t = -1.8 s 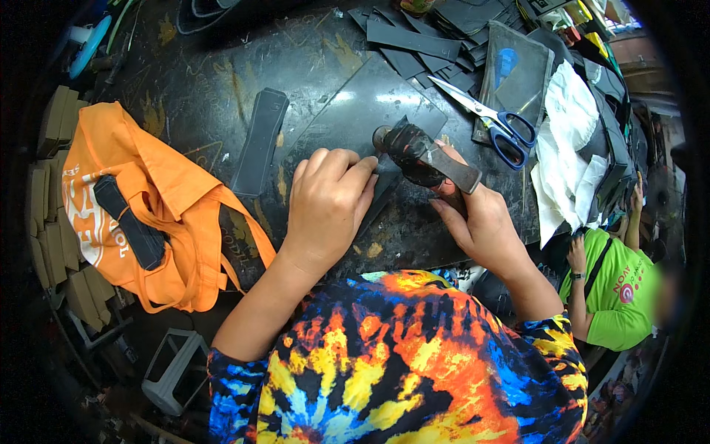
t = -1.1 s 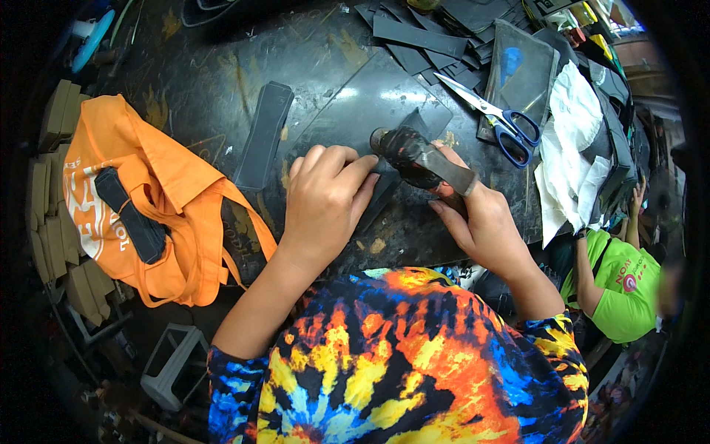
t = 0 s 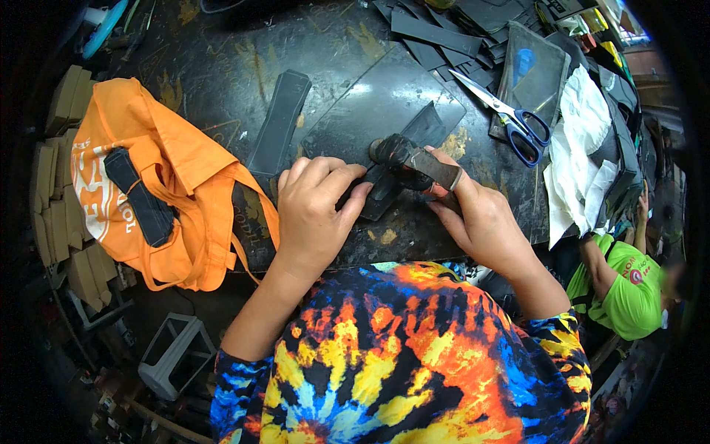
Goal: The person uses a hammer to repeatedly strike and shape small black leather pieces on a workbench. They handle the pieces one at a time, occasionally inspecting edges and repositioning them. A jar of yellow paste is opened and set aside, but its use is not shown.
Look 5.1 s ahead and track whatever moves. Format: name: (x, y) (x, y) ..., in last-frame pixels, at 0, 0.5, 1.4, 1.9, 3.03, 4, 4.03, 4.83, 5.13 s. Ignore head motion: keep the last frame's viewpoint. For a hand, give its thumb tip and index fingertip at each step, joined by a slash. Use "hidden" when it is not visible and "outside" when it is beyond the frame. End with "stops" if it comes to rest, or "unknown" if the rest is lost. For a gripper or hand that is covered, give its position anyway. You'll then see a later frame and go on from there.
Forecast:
hammer with black-wrapped head: (422, 173) (415, 178) (402, 184) (406, 176) (444, 146) (454, 110) (458, 107) (490, 150) (494, 169)
black leather strip with folded edges: (396, 164) (397, 160) (400, 150) (405, 143) (392, 159) (395, 150) (395, 149) (382, 172) (370, 145)
left hand: (364, 187)/(360, 174) (362, 187)/(352, 177) (360, 189)/(348, 182) (376, 219)/(371, 190) (376, 220)/(371, 189) (371, 217)/(362, 188) (371, 217)/(362, 188) (343, 190)/(341, 175) (318, 141)/(329, 129)
right hand: (436, 209)/(432, 146) (435, 212)/(427, 150) (425, 218)/(411, 158) (423, 213)/(412, 151) (444, 193)/(448, 139) (456, 148)/(468, 116) (459, 145)/(472, 111) (488, 176)/(502, 155) (477, 178)/(504, 128)

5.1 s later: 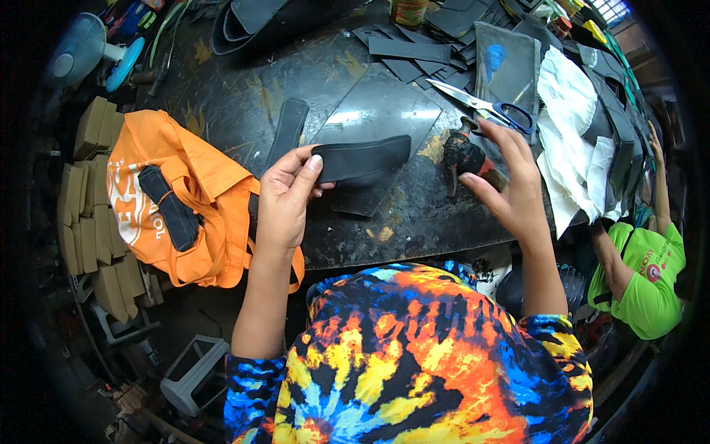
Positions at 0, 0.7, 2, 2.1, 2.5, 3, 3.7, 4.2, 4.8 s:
hammer with black-wrapped head: (479, 164) hidden (413, 169) (412, 166) (397, 181) (464, 171) (482, 149) (445, 153) (449, 145)
black leather strip with folded edges: (362, 158) (376, 148) (371, 143) (369, 143) (374, 140) (327, 158) (384, 159) (392, 167) (399, 165)
left hand: (315, 157)/(326, 148) (327, 160)/(325, 131) (330, 167)/(337, 153) (330, 167)/(338, 153) (328, 167)/(337, 154) (290, 182)/(295, 167) (386, 145)/(384, 119) (388, 145)/(387, 129) (387, 152)/(394, 132)
right hand: (465, 176)/(481, 123) (422, 152)/(413, 118) (430, 201)/(432, 156) (428, 202)/(429, 154) (420, 213)/(411, 164) (473, 198)/(478, 169) (475, 183)/(485, 134) (455, 186)/(456, 127) (457, 179)/(456, 121)

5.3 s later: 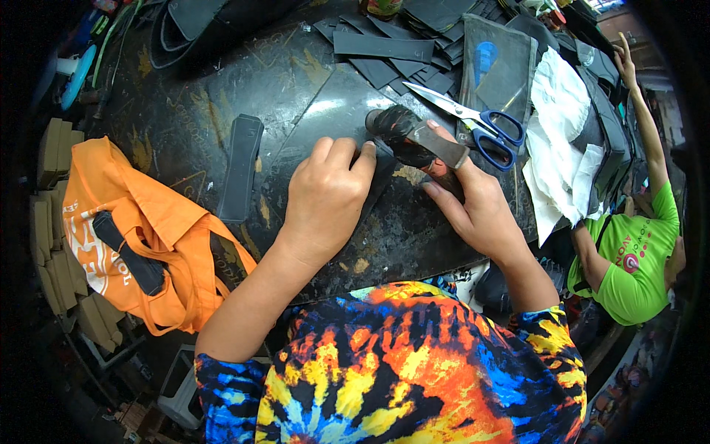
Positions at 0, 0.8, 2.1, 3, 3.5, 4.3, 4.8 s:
hammer with black-wrapped head: (425, 152) (429, 161) (424, 160) (419, 166) (420, 161) (420, 163) (405, 178)
black leather strip with folded edges: (375, 181) (371, 188) (367, 197) (371, 195) (368, 194) (372, 181) (373, 175)
left hand: (358, 172)/(368, 146) (359, 173)/(366, 153) (359, 188)/(361, 167) (360, 187)/(362, 165) (353, 191)/(355, 170) (354, 195)/(354, 173) (348, 199)/(348, 178)
right hand: (429, 188)/(431, 121) (426, 197)/(431, 130) (433, 200)/(433, 136) (432, 204)/(433, 140) (432, 201)/(432, 138) (432, 203)/(432, 141) (421, 214)/(416, 152)

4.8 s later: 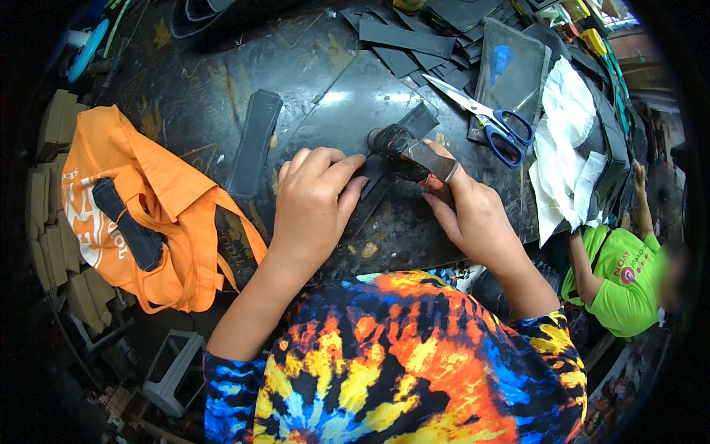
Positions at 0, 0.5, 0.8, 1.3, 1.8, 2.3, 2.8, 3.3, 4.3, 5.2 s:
hammer with black-wrapped head: (416, 164) (411, 169) (419, 162) (398, 177) (397, 180) (383, 185) (433, 169) (475, 186) (475, 195) (438, 154)
black leather strip with folded edges: (386, 159) (380, 158) (380, 159) (383, 153) (384, 149) (389, 144) (385, 170) (383, 184) (405, 141) (359, 136)
left hand: (359, 181)/(361, 159) (352, 185)/(352, 166) (351, 187)/(351, 170) (350, 184)/(340, 173) (350, 187)/(341, 180) (346, 186)/(309, 130) (305, 175)/(259, 124) (375, 192)/(382, 167) (342, 145)/(345, 111) (307, 161)/(313, 141)
right hand: (429, 201)/(430, 140) (424, 203)/(422, 142) (427, 201)/(428, 139) (417, 209)/(411, 147) (411, 216)/(407, 154) (406, 217)/(395, 156) (434, 206)/(451, 145) (480, 211)/(493, 181) (475, 155)/(475, 134) (435, 185)/(445, 144)

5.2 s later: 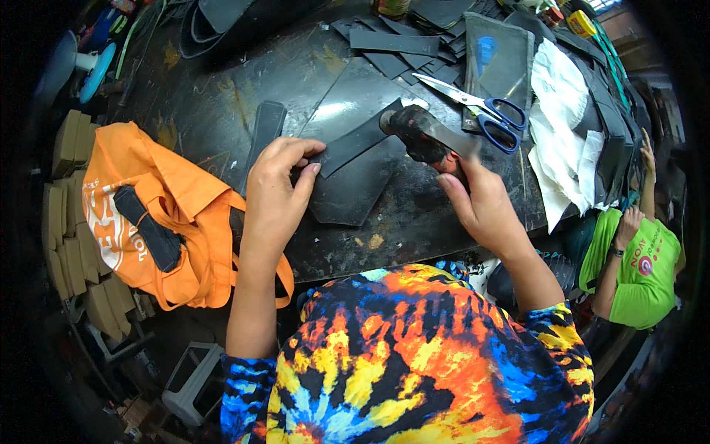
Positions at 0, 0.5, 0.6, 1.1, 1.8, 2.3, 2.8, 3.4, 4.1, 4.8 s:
hammer with black-wrapped head: (433, 147) (370, 179) (370, 185) (480, 176) (499, 188) stops
black leather strip with folded edges: (359, 139) (361, 136) (359, 137) (374, 124) (405, 113) (418, 135) (423, 145) (408, 38) (397, 24) (397, 24)
left hand: (313, 166)/(318, 146) (292, 156)/(299, 129) (286, 153)/(291, 128) (369, 122)/(364, 100) (391, 113)/(408, 103) (412, 141)/(428, 144) (418, 153)/(432, 148) (241, 137)/(237, 119) (305, 122)/(303, 102) (277, 151)/(251, 128)
right hand: (436, 179)/(442, 138) (392, 209)/(383, 157) (390, 212)/(377, 160) (485, 197)/(495, 170) (421, 144)/(426, 128) (429, 152)/(441, 138) (435, 163)/(446, 144) (450, 36)/(454, 25) (436, 23)/outside (401, 154)/(391, 135)

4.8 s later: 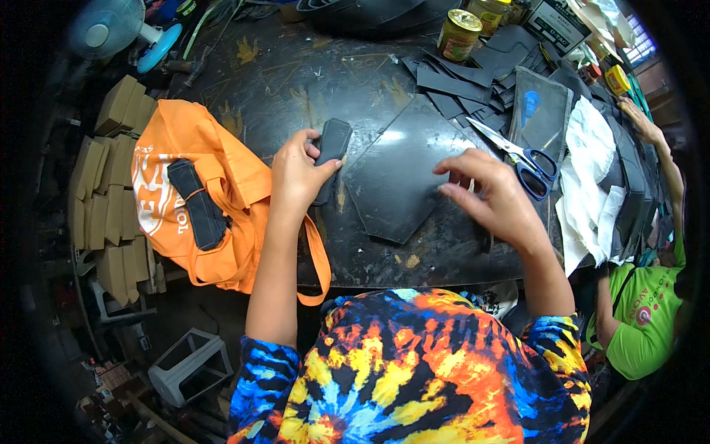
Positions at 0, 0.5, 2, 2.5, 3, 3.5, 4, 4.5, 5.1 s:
black leather strip with clipped corners: (328, 159) (434, 205) (459, 211) (451, 207) (443, 207) (439, 213) (439, 217) (440, 221) (445, 221)
left hand: (334, 165)/(313, 139) (433, 208)/(422, 182) (450, 184)/(435, 131) (439, 194)/(442, 163) (434, 196)/(433, 167) (429, 203)/(430, 181) (429, 207)/(430, 192) (424, 215)/(430, 196) (427, 214)/(430, 195)
right hand: (449, 187)/(443, 169) (451, 173)/(451, 165) (473, 181)/(479, 161) (456, 194)/(452, 170) (449, 196)/(446, 172) (443, 206)/(442, 187) (447, 208)/(444, 197) (450, 215)/(450, 206) (454, 215)/(454, 206)

